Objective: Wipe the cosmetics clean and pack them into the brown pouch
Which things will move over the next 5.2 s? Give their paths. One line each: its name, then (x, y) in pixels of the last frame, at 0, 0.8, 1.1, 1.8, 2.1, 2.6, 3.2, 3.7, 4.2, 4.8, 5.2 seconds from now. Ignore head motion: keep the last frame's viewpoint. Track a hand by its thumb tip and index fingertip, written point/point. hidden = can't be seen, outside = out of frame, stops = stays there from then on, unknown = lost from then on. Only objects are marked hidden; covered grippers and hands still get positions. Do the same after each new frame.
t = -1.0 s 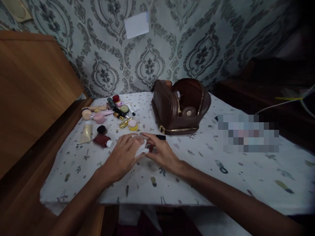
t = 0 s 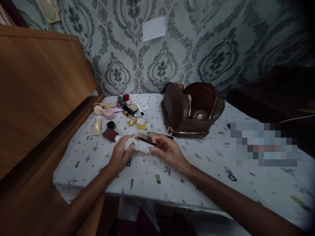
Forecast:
white cleaning wipe: (130, 144) (142, 147) (136, 148) (136, 150) (138, 151) (130, 146) (130, 156) (153, 160) (128, 150) (137, 149) (136, 149)
square gold glitter compact: (145, 143) (154, 145) (152, 145) (151, 148) (153, 143) (148, 142) (143, 158) (143, 157) (143, 157) (142, 164) (140, 163)
left hand: (133, 144)/(135, 137) (137, 153)/(148, 142) (137, 152)/(140, 140) (140, 153)/(141, 139) (138, 154)/(141, 140) (132, 146)/(134, 138) (131, 156)/(136, 148) (152, 160)/(161, 156) (132, 151)/(132, 150) (139, 148)/(139, 151) (139, 148)/(138, 150)
right hand: (150, 148)/(150, 140) (151, 149)/(149, 136) (152, 147)/(152, 139) (150, 151)/(148, 140) (153, 144)/(152, 136) (152, 149)/(153, 140) (146, 170)/(141, 144) (146, 170)/(146, 135) (145, 169)/(144, 137) (143, 179)/(140, 153) (135, 181)/(140, 152)

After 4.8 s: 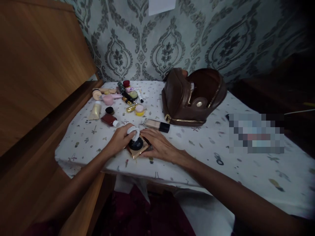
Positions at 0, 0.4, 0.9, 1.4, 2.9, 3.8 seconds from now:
white cleaning wipe: (134, 132) (132, 132) (123, 134) (139, 139) (136, 141) (134, 137)
square gold glitter compact: (137, 146) (136, 145) (134, 142) (144, 145) (145, 135) (153, 125)
left hand: (136, 131)/(135, 134) (135, 131)/(134, 133) (127, 132)/(128, 134) (140, 138)/(146, 131) (140, 139)/(142, 131) (142, 133)/(144, 133)
right hand: (137, 158)/(136, 136) (130, 160)/(137, 136) (137, 154)/(137, 125) (135, 151)/(141, 116) (138, 148)/(141, 125) (143, 138)/(150, 123)

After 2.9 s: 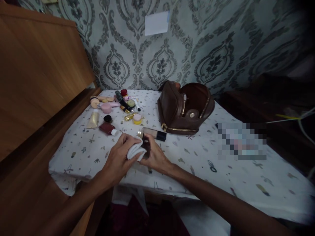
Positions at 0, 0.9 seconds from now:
square gold glitter compact: (144, 144) (152, 136)
right hand: (138, 158)/(140, 135) (143, 148)/(148, 133)

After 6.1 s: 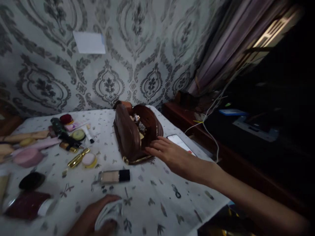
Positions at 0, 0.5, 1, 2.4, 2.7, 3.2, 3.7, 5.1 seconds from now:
white cleaning wipe: hidden (100, 190) (116, 180) (108, 203) (101, 223) (117, 231) (95, 190) (102, 175)
beige foundation bottle with black cap: (114, 176) (114, 176) (123, 175) (111, 188) (112, 179) (111, 182) (117, 215) (118, 191)
right hand: (165, 153)/(147, 151) (138, 180)/(128, 172) (124, 178)/(117, 169) (107, 190)/(99, 184) (113, 170)/(103, 180) (113, 171)/(97, 189) (109, 188)/(107, 210) (113, 174)/(110, 182)

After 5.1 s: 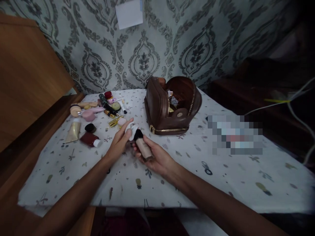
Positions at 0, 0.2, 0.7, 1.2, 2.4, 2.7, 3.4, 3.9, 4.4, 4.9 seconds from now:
white cleaning wipe: (131, 130) (137, 133) (132, 134) (127, 131) (126, 130) (134, 138) (126, 136) (125, 136) (125, 134) (137, 139)
left hand: (134, 130)/(135, 121) (140, 137)/(138, 121) (135, 132)/(137, 127) (132, 131)/(133, 125) (128, 128)/(130, 123) (137, 137)/(140, 128) (128, 124)/(130, 134) (131, 131)/(131, 134) (130, 129)/(132, 131) (139, 141)/(140, 128)
right hand: (140, 134)/(137, 138) (141, 134)/(138, 140) (144, 130)/(139, 139) (138, 137)/(134, 148) (138, 138)/(134, 149) (140, 137)/(137, 148) (140, 135)/(133, 145) (140, 137)/(132, 147) (140, 136)/(133, 143) (142, 131)/(138, 133)

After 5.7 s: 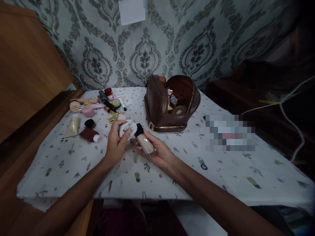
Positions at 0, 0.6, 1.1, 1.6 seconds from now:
white cleaning wipe: (128, 129) (147, 150) (135, 137) (143, 146)
beige foundation bottle with black cap: (145, 141) (147, 132) (145, 138) (150, 132)
left hand: (130, 129)/(129, 124) (150, 153)/(152, 148) (139, 136)/(137, 132) (149, 148)/(144, 141)
right hand: (140, 130)/(138, 132) (147, 125)/(145, 132) (144, 127)/(142, 129) (149, 124)/(145, 127)

